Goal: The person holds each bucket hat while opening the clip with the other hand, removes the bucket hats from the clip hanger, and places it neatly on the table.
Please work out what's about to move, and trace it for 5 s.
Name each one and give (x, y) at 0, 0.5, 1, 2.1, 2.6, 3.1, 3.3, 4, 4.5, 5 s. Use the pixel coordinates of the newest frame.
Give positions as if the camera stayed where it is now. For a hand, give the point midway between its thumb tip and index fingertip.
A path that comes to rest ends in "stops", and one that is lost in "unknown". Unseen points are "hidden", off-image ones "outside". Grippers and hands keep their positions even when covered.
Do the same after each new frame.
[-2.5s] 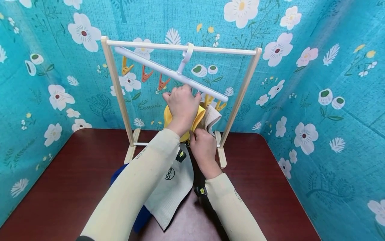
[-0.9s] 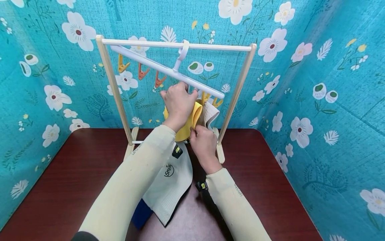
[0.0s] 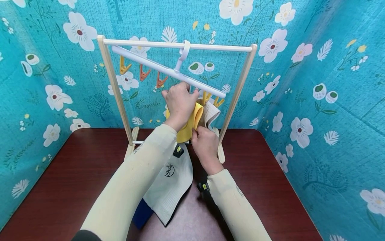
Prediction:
yellow bucket hat: (191, 121) (192, 122) (193, 123) (194, 124) (197, 125) (199, 125) (199, 126) (202, 127) stops
right hand: (198, 132) (199, 133) (201, 134) (204, 138) (207, 138) (209, 140) (211, 140) (216, 143) stops

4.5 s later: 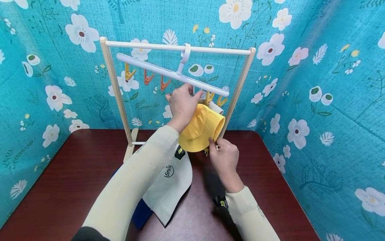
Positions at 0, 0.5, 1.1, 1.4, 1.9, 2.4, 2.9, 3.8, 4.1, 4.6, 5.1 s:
yellow bucket hat: (202, 128) (201, 128) (201, 128) (201, 128) (202, 128) (203, 128) (203, 129) (202, 130) (205, 131) (209, 132) (208, 136)
left hand: (202, 93) (201, 93) (190, 92) (189, 96) (186, 106) (177, 119) (162, 134) (160, 157) (161, 160) stops
right hand: (216, 145) (217, 146) (218, 145) (217, 145) (218, 145) (220, 146) (219, 147) (219, 149) (222, 150) (227, 151) (227, 153)

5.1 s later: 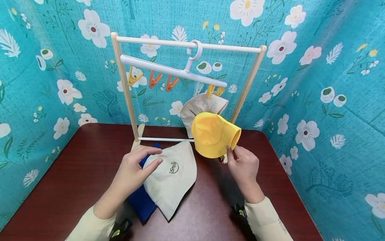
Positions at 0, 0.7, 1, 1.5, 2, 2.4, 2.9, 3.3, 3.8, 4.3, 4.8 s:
yellow bucket hat: (214, 135) (205, 140) (202, 141) (197, 145) (194, 150) (192, 155) (190, 160) (189, 164) (188, 168) (187, 171) (188, 173)
left hand: (164, 156) (158, 152) (158, 152) (156, 159) (153, 158) stops
right hand: (233, 153) (225, 154) (224, 154) (221, 159) (217, 161) (214, 165) (212, 170) (210, 175) (208, 183) (210, 187) (209, 189)

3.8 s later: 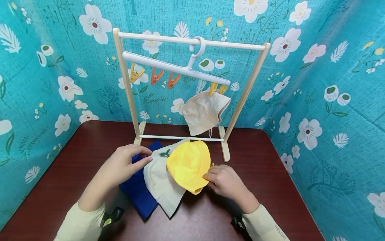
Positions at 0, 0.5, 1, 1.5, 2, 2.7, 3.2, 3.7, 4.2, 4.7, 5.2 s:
yellow bucket hat: (189, 166) (189, 169) (189, 171) (190, 172) (190, 174) stops
left hand: (155, 158) (154, 157) (155, 158) (154, 158) (154, 159) (154, 159) (155, 159) (158, 158) (170, 151) (186, 139) (201, 126)
right hand: (209, 181) (212, 185) (210, 187) (209, 187) (212, 190) (215, 179) (219, 171) (223, 162) (225, 161) stops

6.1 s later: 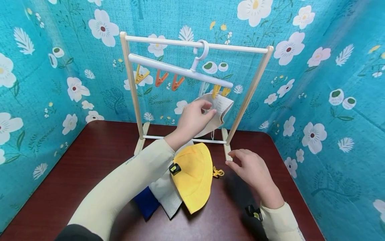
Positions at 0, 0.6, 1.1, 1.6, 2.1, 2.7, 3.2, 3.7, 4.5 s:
beige bucket hat: (215, 114) (215, 114) (215, 114) (215, 114) (215, 114) (215, 114) (228, 116) (228, 120) (230, 121)
white clip hanger: (186, 73) (186, 73) (186, 73) (187, 73) (187, 74) (186, 73) (189, 74) (192, 72) (195, 73)
left hand: (218, 108) (222, 100) (221, 95) (221, 93) (222, 89) (221, 90) (226, 91) (231, 91) (231, 96)
right hand: (231, 160) (231, 157) (232, 157) (233, 157) (233, 153) (230, 125) (226, 124) (228, 125) (226, 129)

